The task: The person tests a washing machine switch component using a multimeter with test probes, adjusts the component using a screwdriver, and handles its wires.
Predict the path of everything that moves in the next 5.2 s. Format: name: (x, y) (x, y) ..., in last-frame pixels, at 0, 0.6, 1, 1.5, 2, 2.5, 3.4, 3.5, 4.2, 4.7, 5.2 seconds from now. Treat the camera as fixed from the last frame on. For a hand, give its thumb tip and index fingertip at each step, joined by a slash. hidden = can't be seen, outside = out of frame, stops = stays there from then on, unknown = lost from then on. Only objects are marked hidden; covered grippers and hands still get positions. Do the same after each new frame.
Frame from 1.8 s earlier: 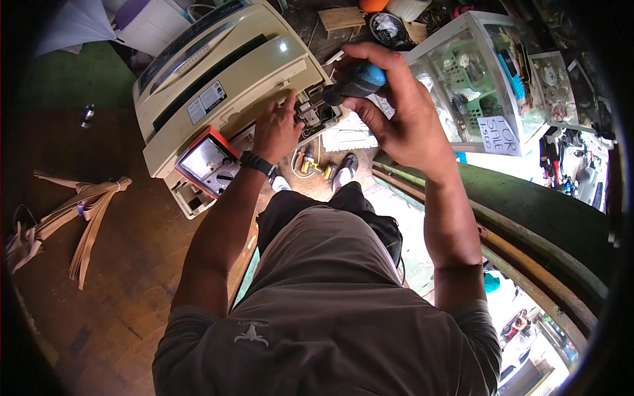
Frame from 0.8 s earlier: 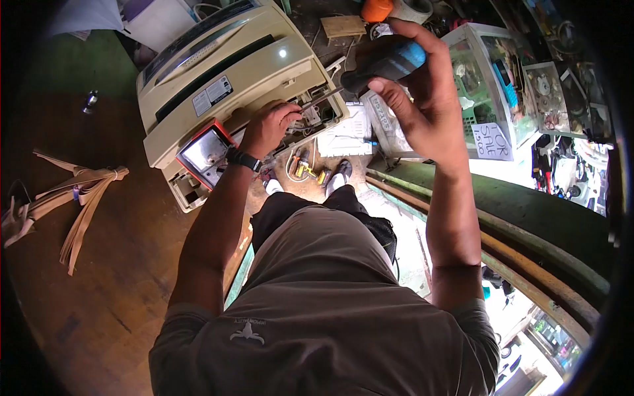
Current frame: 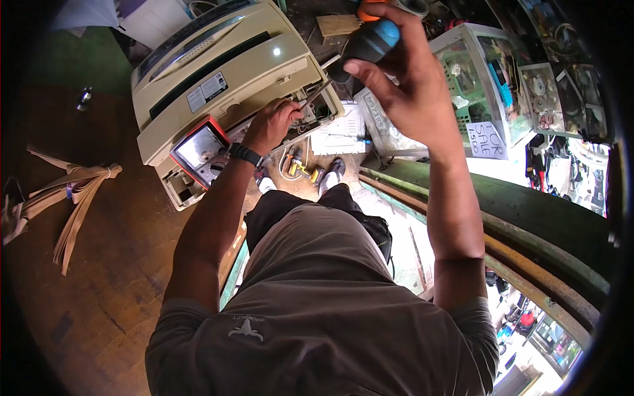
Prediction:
blue and black handled screwdriver: (352, 59) (313, 57) (306, 71) (315, 79) (321, 79) (330, 82) (323, 79) (319, 82) (309, 81) (321, 76) (291, 88)
left hand: (298, 114)/(297, 110) (299, 111)/(294, 107) (296, 115)/(295, 108) (297, 114)/(295, 114) (298, 114)/(298, 112) (298, 115)/(297, 109) (299, 114)/(297, 109) (299, 115)/(297, 110) (296, 115)/(296, 111) (301, 111)/(304, 100) (309, 107)/(311, 104)
right hand: (355, 67)/(370, 13) (310, 75)/(298, 26) (303, 87)/(288, 45) (314, 95)/(300, 51) (321, 97)/(306, 49) (330, 100)/(319, 50) (330, 97)/(306, 53) (328, 99)/(298, 59) (300, 99)/(303, 52) (298, 90)/(308, 48) (289, 97)/(277, 53)

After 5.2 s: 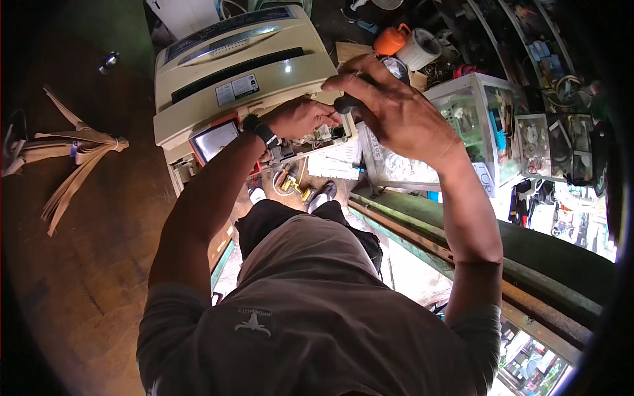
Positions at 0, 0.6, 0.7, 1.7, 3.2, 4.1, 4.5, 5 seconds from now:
blue and black handled screwdriver: (346, 104) (361, 101) (362, 112) (363, 116) (435, 200) (518, 159) (510, 157) (510, 159)
red analog multimeter: (218, 144) (218, 144) (218, 144) (222, 149) (356, 119) (229, 166) (234, 164) (235, 156)
left hand: (333, 125)/(334, 123) (338, 124)/(339, 120) (339, 122)/(339, 121) (225, 158)/(199, 153) (334, 125)/(334, 114) (219, 171)/(206, 150) (211, 170)/(192, 154) (304, 143)/(310, 133)
right hand: (342, 111)/(342, 72) (349, 102)/(355, 72) (357, 107)/(347, 80) (361, 98)/(368, 77) (425, 185)/(430, 168) (524, 167)/(522, 164) (513, 155)/(509, 170) (511, 160)/(525, 171)

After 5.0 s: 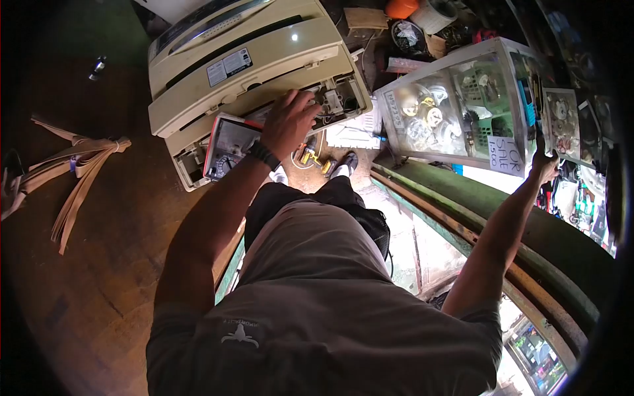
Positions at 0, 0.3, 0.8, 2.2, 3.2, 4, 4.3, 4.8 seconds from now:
red analog multimeter: (232, 148) (232, 148) (232, 148) (232, 148) (242, 160) (196, 141) (200, 142) (202, 144)
red test probe with lead: (285, 140) (285, 140) (285, 140) (285, 140) (285, 140) (262, 138) (272, 149) (299, 170)
black test probe with lead: hidden hidden hidden hidden hidden (258, 139) (268, 153) (293, 172)
left hand: (311, 120)/(317, 108) (317, 113)/(319, 110) (315, 105)/(315, 103) (305, 117)/(319, 97) (255, 161)/(217, 128) (168, 145)/(163, 136) (171, 146)/(163, 135) (177, 151)/(173, 142)
right hand: (541, 137)/(554, 150) (425, 133)/(432, 119) (320, 125)/(326, 110) (319, 120)/(322, 110) (275, 177)/(272, 161) (275, 150)/(263, 131) (277, 150)/(272, 142) (298, 180)/(293, 172)

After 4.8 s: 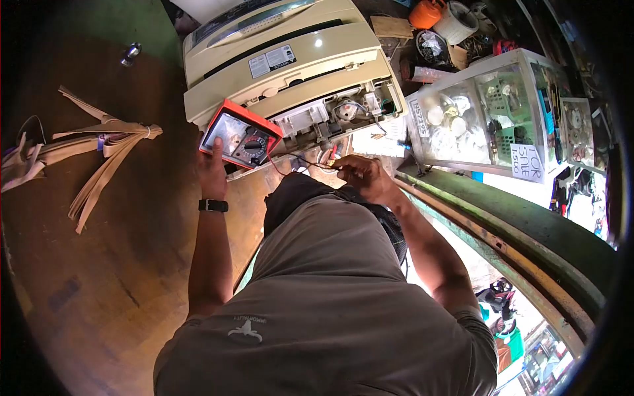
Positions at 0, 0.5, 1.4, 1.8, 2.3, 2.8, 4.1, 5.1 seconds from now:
red analog multimeter: (241, 136) (283, 97) (277, 97) stops
red test probe with lead: (339, 167) (354, 183) (357, 182) (361, 174) (378, 198) (374, 180) (367, 173) (388, 139)
black test probe with lead: (335, 167) (352, 174) (356, 167) (363, 173) (377, 179) (365, 173) (363, 151) (355, 132)
left hand: (215, 141)/(209, 132) (259, 96)/(250, 83) (260, 107)/(228, 91) (346, 178)/(349, 164) (354, 166)/(369, 144) (357, 163)/(380, 157) (350, 167)/(358, 152) (351, 146)/(355, 133)
right hand: (340, 175)/(335, 168) (361, 190)/(359, 187) (361, 181)/(357, 169) (370, 181)/(371, 167) (389, 196)/(382, 181) (373, 196)/(399, 157) (373, 181)/(375, 160) (376, 137)/(380, 128)

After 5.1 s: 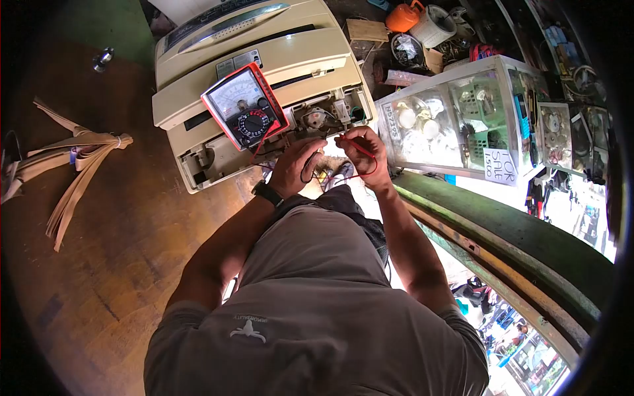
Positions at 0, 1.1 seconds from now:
black test probe with lead: (323, 142) (311, 147)

